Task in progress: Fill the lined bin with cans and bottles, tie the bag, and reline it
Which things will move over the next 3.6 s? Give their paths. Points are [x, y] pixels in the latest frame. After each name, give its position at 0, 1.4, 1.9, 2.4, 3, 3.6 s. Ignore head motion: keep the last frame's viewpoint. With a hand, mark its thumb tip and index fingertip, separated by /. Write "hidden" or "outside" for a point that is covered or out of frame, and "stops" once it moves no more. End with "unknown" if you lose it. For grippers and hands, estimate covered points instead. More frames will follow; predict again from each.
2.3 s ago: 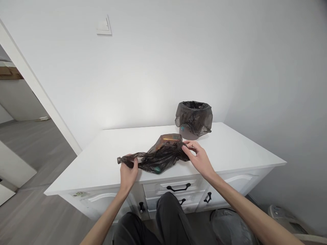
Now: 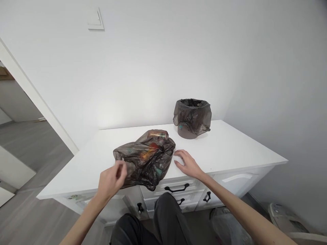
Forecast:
orange soda can: hidden [126, 157] [99, 149] [110, 145] stops
left hand: [125, 163]/[122, 164] [131, 162]/[126, 152] [103, 151]/[90, 143] [115, 142]/[100, 133] [134, 169]/[134, 162] [141, 160]/[144, 155]

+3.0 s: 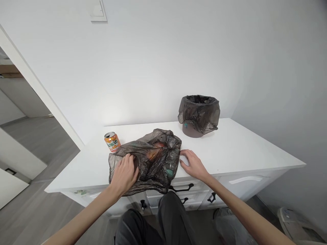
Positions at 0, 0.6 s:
left hand: [137, 167]/[137, 160] [144, 158]/[147, 153]

